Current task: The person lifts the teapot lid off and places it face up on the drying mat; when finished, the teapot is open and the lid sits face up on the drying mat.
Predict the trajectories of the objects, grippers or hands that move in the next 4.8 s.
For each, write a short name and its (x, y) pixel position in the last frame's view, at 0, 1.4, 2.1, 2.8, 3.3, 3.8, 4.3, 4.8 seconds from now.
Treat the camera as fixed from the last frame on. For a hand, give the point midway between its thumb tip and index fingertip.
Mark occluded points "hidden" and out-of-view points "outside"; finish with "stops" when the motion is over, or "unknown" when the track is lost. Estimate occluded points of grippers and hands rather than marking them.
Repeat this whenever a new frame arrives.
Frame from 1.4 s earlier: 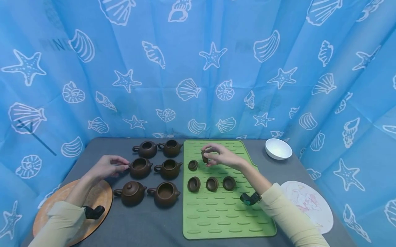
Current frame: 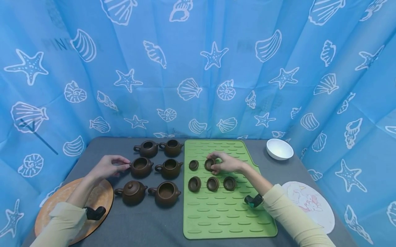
brown clay teapot lid: (132, 187) (132, 187) (132, 187) (130, 188) (130, 189) (130, 188) (151, 177) (185, 165)
left hand: (134, 165) (123, 173) (121, 186) (122, 189) stops
right hand: (213, 163) (203, 154) (162, 171) (134, 185) (133, 186) (134, 185) (156, 175) (189, 160)

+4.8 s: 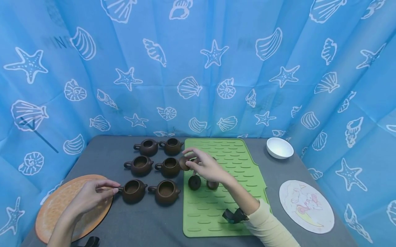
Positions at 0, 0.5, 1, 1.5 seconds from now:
brown clay teapot lid: (185, 163) (215, 156) (225, 158) (226, 162)
right hand: (188, 159) (218, 153) (226, 159) (228, 161)

